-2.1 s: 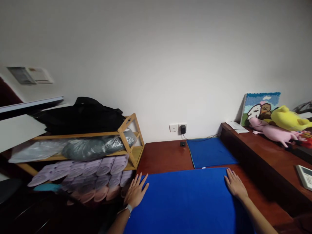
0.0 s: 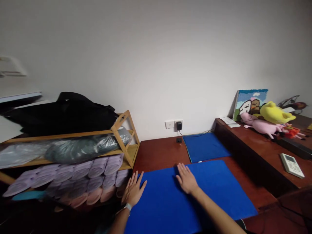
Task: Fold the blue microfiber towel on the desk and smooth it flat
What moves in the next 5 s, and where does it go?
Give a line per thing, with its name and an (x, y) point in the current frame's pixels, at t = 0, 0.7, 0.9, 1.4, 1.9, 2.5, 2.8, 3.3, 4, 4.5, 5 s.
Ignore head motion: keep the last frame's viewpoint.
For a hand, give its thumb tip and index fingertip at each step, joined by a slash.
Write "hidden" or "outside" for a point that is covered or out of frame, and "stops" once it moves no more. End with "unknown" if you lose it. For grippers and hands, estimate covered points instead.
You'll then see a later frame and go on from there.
left hand: (145, 181)/(142, 171) (145, 181)/(142, 172) (145, 182)/(143, 172) (146, 182)/(143, 172) (146, 182)/(143, 172) (146, 182)/(143, 172) (146, 182)/(143, 172) (146, 182)/(143, 172) (143, 181)/(140, 171) (153, 211)/(154, 196) (153, 209)/(154, 194)
right hand: (177, 175)/(178, 165) (221, 169)/(222, 162) (220, 170)/(221, 162) (200, 170)/(201, 162) (197, 175)/(197, 167) (224, 171)/(226, 164) (209, 166)/(212, 160) (203, 172)/(203, 164) (221, 182)/(221, 171) (167, 207)/(168, 190) (229, 188)/(230, 178)

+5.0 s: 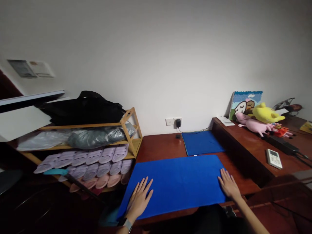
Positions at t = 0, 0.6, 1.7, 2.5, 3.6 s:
left hand: (152, 190)/(153, 179) (141, 175)/(141, 169) (142, 169)/(140, 162) stops
right hand: (219, 178)/(221, 170) (223, 180)/(224, 172) (203, 162)/(205, 157) (182, 165)/(183, 158) (216, 161)/(216, 155)

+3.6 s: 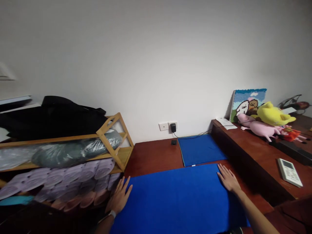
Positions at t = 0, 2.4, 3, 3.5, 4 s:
blue microfiber towel: (175, 201) (157, 220) (139, 221) (144, 215) outside
left hand: (131, 186)/(129, 177) outside unknown
right hand: (218, 173)/(218, 165) (168, 164)/(165, 163) (125, 189)/(120, 189) (124, 189)/(120, 190) (131, 173)/(135, 172)

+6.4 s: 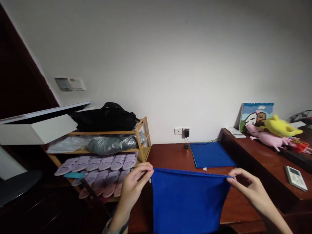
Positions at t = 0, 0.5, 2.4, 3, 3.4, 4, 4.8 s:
blue microfiber towel: (189, 203) (198, 197) (173, 196) stops
left hand: (152, 170)/(150, 171) (152, 176)/(150, 173) (146, 213)/(148, 210) (186, 187)/(186, 176) (189, 176)/(189, 169) (162, 175)/(159, 169) (193, 179)/(191, 170)
right hand: (228, 177)/(229, 177) (237, 185)/(236, 180) (193, 208)/(194, 195) (190, 176)/(190, 169) (189, 176)/(190, 169) (189, 176)/(191, 169) (191, 180)/(191, 172)

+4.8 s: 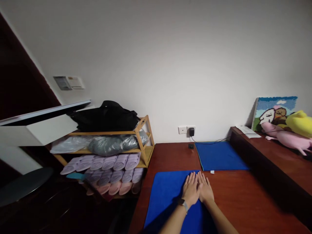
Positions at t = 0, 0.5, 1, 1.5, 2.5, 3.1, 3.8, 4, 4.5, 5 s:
left hand: (199, 184)/(197, 174) (163, 185)/(157, 177) (163, 183)/(157, 175) (199, 196)/(197, 183) (178, 205)/(176, 189) (161, 215)/(156, 199) (175, 208)/(172, 191) (205, 209)/(201, 192) (158, 219)/(154, 202) (169, 211)/(166, 195)
right hand: (197, 184)/(197, 175) (196, 181)/(199, 173) (199, 196)/(201, 185) (199, 195)/(198, 184) (202, 209)/(203, 195) (202, 210)/(203, 196) (202, 214)/(202, 199) (202, 216)/(201, 202) (202, 216)/(202, 202) (203, 221)/(203, 205)

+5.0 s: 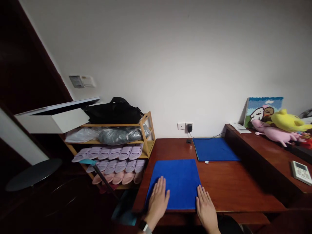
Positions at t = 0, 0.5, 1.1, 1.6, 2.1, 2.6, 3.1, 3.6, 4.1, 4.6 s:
left hand: (167, 190)/(165, 178) (185, 188)/(182, 177) (162, 189)/(159, 178) (193, 179)/(191, 169) (159, 176)/(156, 169) (160, 177)/(156, 169) (189, 171)/(187, 164) (162, 168)/(159, 161) (162, 168)/(159, 161) (173, 164)/(169, 157)
right hand: (196, 199)/(196, 187) (196, 199)/(196, 188) (192, 180)/(194, 172) (193, 181)/(194, 173) (190, 182)/(194, 174) (189, 172)/(192, 165) (191, 172)/(193, 165) (190, 170)/(192, 164) (190, 166)/(192, 160) (190, 166)/(191, 159)

